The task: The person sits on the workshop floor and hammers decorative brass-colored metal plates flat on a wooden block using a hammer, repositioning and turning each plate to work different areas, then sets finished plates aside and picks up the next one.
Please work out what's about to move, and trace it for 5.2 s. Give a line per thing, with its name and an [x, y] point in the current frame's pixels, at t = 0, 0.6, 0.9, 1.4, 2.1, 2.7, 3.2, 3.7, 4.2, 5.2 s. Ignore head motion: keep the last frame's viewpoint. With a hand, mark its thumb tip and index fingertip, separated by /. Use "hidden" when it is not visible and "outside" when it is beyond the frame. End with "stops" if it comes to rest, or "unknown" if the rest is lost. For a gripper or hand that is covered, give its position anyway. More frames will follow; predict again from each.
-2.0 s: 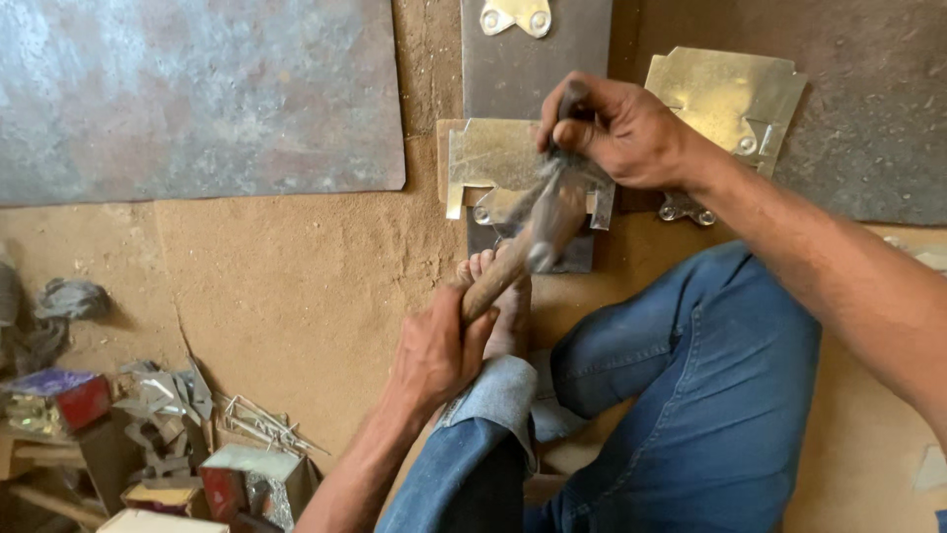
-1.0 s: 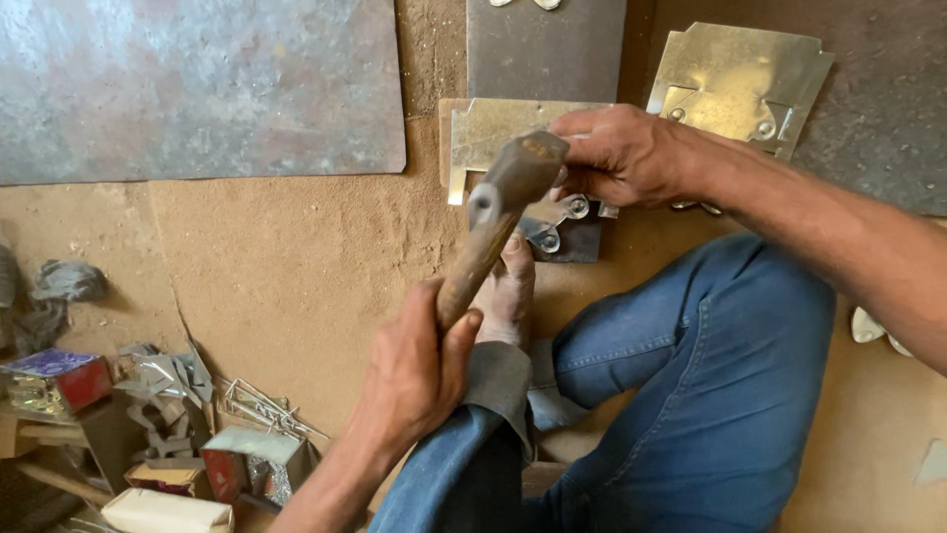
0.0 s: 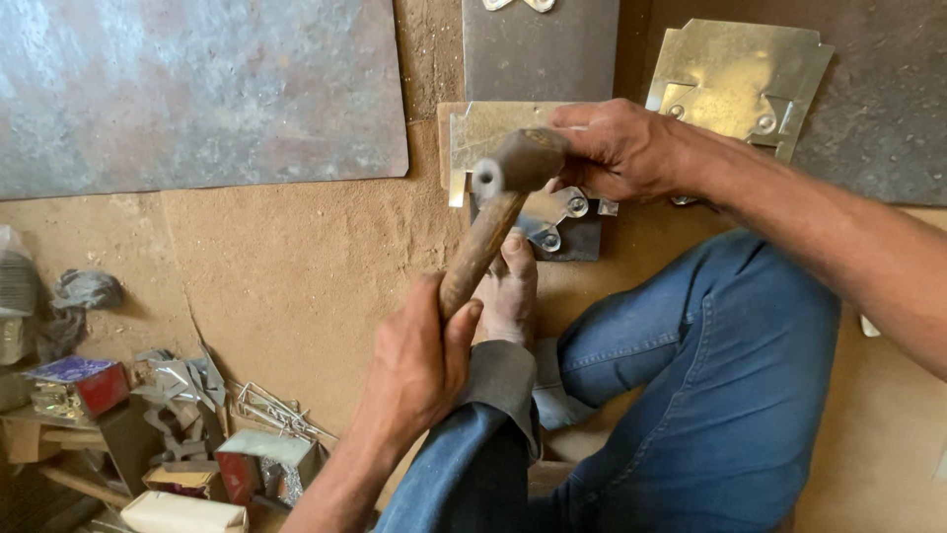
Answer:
wooden-handled hammer: [491, 225] [491, 217] [484, 219] [485, 200] [465, 228] [499, 202] [481, 211] [507, 191] [490, 210] [499, 180]
left hand: [468, 318]/[449, 297] [470, 308]/[448, 293] [468, 303]/[446, 280] [482, 274]/[462, 266] [474, 294]/[463, 288] [486, 287]/[465, 270] [481, 279]/[463, 259] [484, 280]/[461, 260] [483, 274]/[457, 259] [489, 257]/[468, 239]
right hand: [558, 180]/[521, 150] [555, 176]/[524, 163] [551, 177]/[525, 160] [554, 156]/[520, 139] [549, 132]/[551, 121] [550, 162]/[523, 138] [549, 151]/[534, 147] [568, 141]/[539, 140] [551, 139]/[540, 140] [560, 120]/[528, 116]

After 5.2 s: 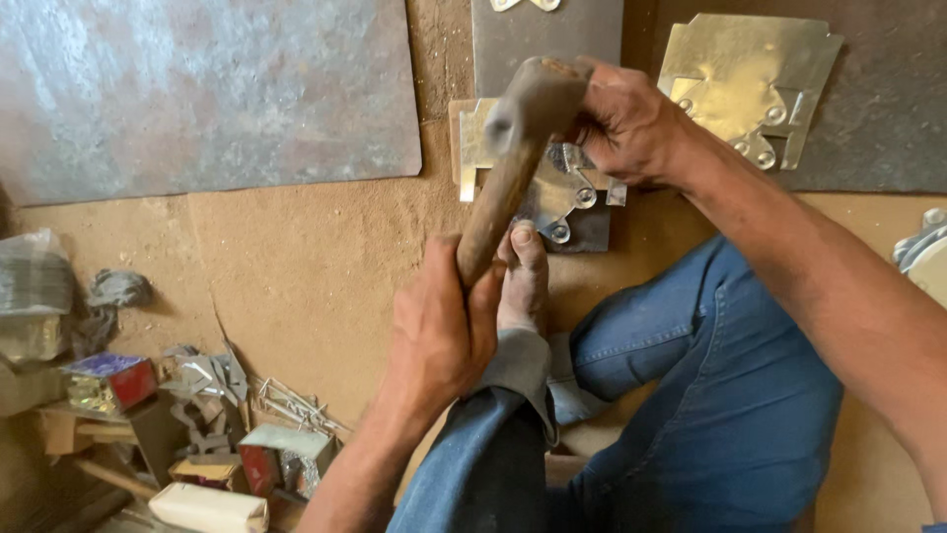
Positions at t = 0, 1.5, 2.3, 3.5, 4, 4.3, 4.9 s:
wooden-handled hammer: [506, 181] [384, 309] [461, 241] [492, 196] [494, 184] [490, 191] [497, 183]
left hand: [496, 261]/[474, 243] [449, 361]/[441, 347] [477, 291]/[458, 264] [488, 273]/[464, 246] [493, 262]/[468, 242] [491, 261]/[463, 237] [499, 246]/[470, 218]
right hand: [569, 119]/[535, 114] [554, 189]/[548, 161] [549, 188]/[537, 148] [551, 156]/[528, 135] [548, 149]/[524, 126] [561, 131]/[530, 124] [545, 119]/[526, 114]

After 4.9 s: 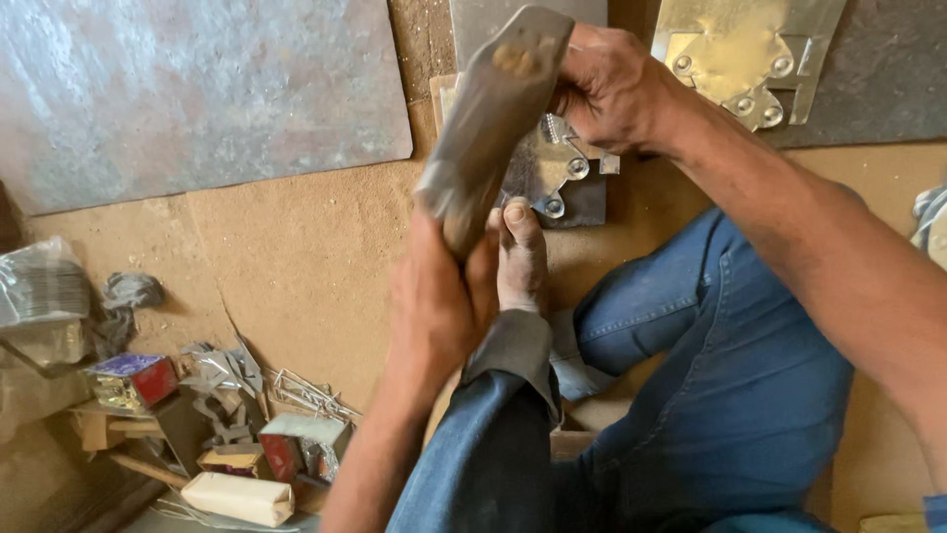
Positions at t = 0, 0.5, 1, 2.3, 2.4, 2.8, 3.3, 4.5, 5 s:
wooden-handled hammer: [481, 155] [467, 145] [445, 137] [450, 184] [431, 187] [415, 202] [440, 166] [415, 178] [437, 150]
steel punch: hidden [543, 83] [558, 38] [505, 125] [502, 131] [502, 121] hidden [507, 98] [508, 92]
left hand: [487, 221]/[456, 194] [482, 208]/[453, 190] [457, 212]/[439, 207] [440, 271]/[421, 259] [437, 276]/[416, 258] [432, 260]/[408, 241] [448, 253]/[419, 235] [437, 232]/[404, 215] [446, 224]/[415, 207]
right hand: [533, 86]/[511, 82] [530, 85]/[504, 62] [525, 63]/[540, 50] [511, 143]/[479, 124] [511, 144]/[491, 134] [504, 138]/[477, 119] [507, 135]/[475, 112] [507, 107]/[471, 85] [507, 104]/[479, 87]

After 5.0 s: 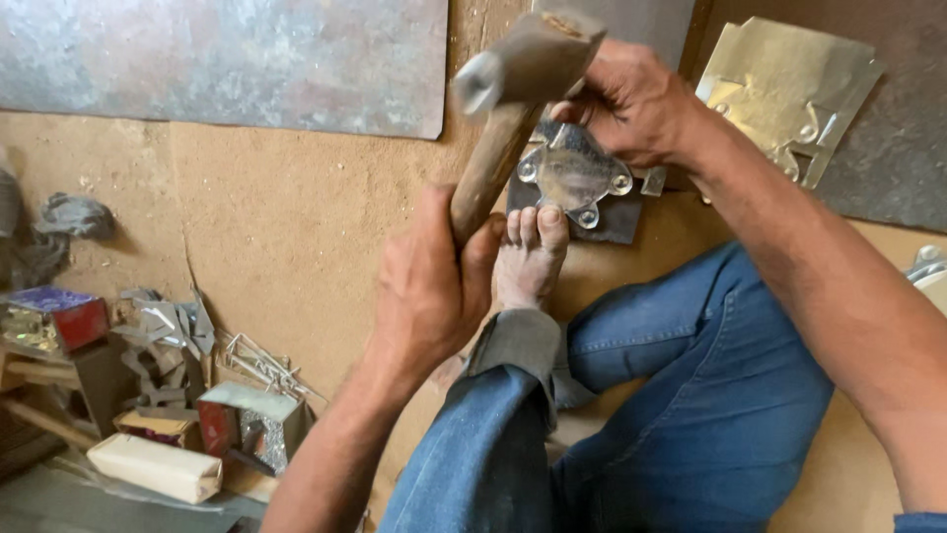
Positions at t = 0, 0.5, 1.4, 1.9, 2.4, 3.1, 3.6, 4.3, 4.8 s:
wooden-handled hammer: [503, 136] [518, 112] [508, 116] [480, 171] [485, 182] [479, 198] [452, 219] [479, 179] [493, 161]
left hand: [494, 212]/[465, 188] [501, 215]/[469, 194] [500, 193]/[472, 161] [475, 250]/[454, 236] [482, 260]/[454, 244] [484, 264]/[471, 252] [470, 270]/[456, 238] [483, 232]/[454, 201] [487, 229]/[462, 210]
right hand: [561, 108]/[541, 85] [559, 100]/[547, 71] [555, 92]/[545, 73] [569, 116]/[560, 118] [553, 143]/[545, 128] [558, 117]/[557, 102] [548, 140]/[529, 123] [548, 141]/[534, 122] [549, 133]/[535, 111]

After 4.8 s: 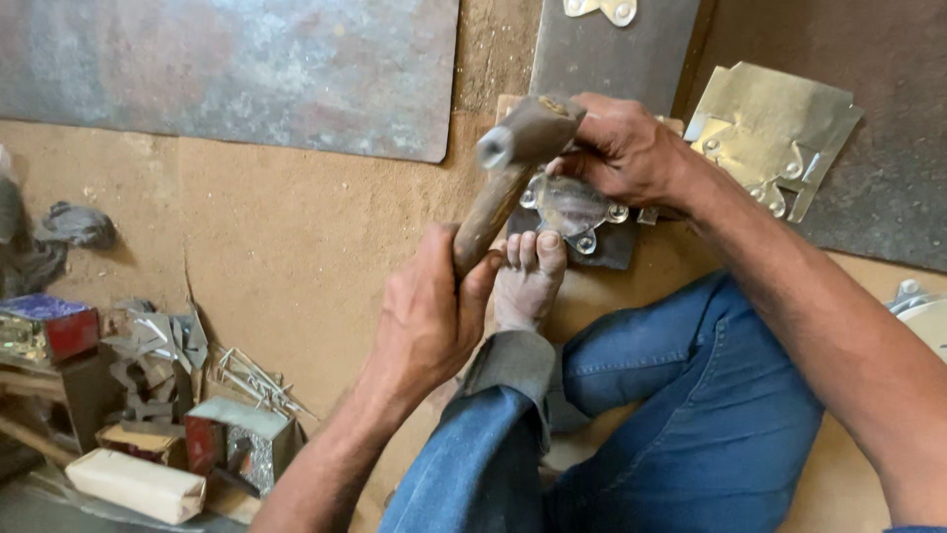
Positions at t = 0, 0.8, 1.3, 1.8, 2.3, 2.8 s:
wooden-handled hammer: [500, 192] [506, 178] [510, 164] [510, 174] [498, 177] [497, 151]
left hand: [492, 260]/[467, 240] [497, 253]/[471, 236] [495, 248]/[473, 228] [504, 247]/[475, 227] [501, 239]/[471, 206] [499, 220]/[475, 198]
right hand: [555, 165]/[541, 143] [556, 152]/[540, 139] [558, 147]/[543, 130] [558, 144]/[553, 129] [560, 136]/[546, 114] [561, 127]/[545, 100]

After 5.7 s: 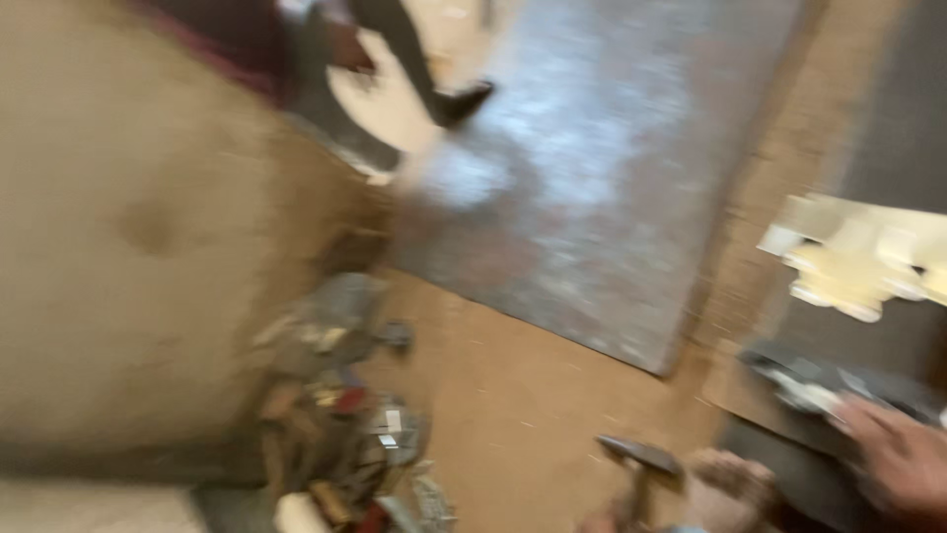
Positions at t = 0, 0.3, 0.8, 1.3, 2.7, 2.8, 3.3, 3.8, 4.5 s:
wooden-handled hammer: [638, 486] [639, 494] [640, 495] [641, 501] [639, 503] [638, 503] [637, 503] [619, 465] [738, 437]
steel punch: hidden [894, 445] outside outside outside [873, 391] outside [856, 377] [864, 369]
decorative brass plate: [829, 392] [860, 383] [896, 232] [891, 248] stops
decorative brass plate: outside outside outside outside [885, 436] [837, 432] [811, 430] stops
left hand: [632, 518]/[612, 506] outside/[638, 521] outside/[636, 526] outside outside outside outside [620, 514]/[609, 494] [713, 484]/[700, 456]
right hand: [868, 438]/[846, 399] [917, 435]/[881, 391] [889, 233]/[883, 224] outside [946, 412]/outside [854, 394]/[866, 391] [914, 360]/[915, 360] [829, 381]/[830, 378] [843, 371]/[842, 366]

